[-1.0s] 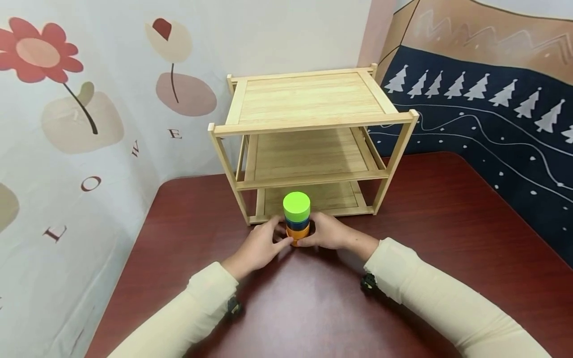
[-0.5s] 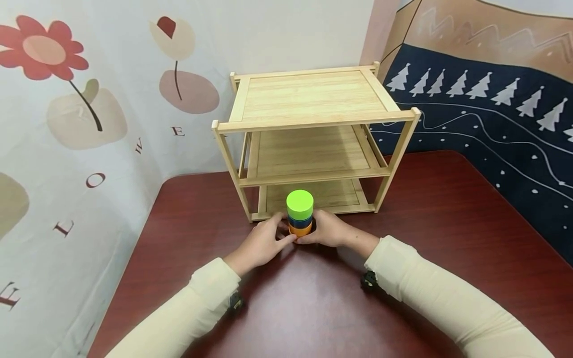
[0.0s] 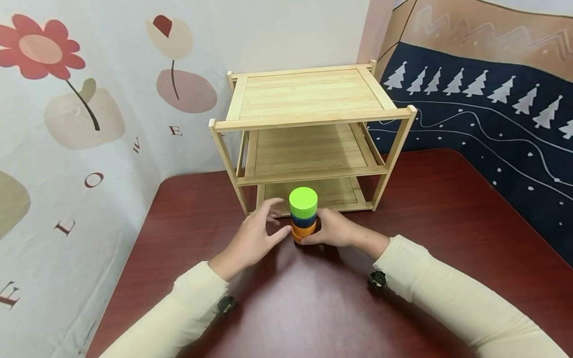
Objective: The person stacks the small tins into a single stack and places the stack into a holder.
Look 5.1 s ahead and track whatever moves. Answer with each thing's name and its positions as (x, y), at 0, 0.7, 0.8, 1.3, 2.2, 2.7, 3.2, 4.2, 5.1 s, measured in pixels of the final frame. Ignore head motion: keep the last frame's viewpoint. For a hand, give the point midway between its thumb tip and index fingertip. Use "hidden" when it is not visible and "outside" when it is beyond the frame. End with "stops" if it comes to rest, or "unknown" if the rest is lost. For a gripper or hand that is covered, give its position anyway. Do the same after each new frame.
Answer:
stack of green, blue and orange tins: (304, 215) (305, 208) (304, 208) (298, 197) (288, 161) (292, 129) (293, 103) (294, 61) (298, 60)
left hand: (279, 215) (294, 200) (294, 200) (289, 193) (280, 151) (283, 113) (286, 81) (287, 31) (296, 29)
right hand: (292, 231) (294, 228) (294, 229) (294, 223) (282, 192) (284, 165) (287, 142) (284, 96) (287, 93)

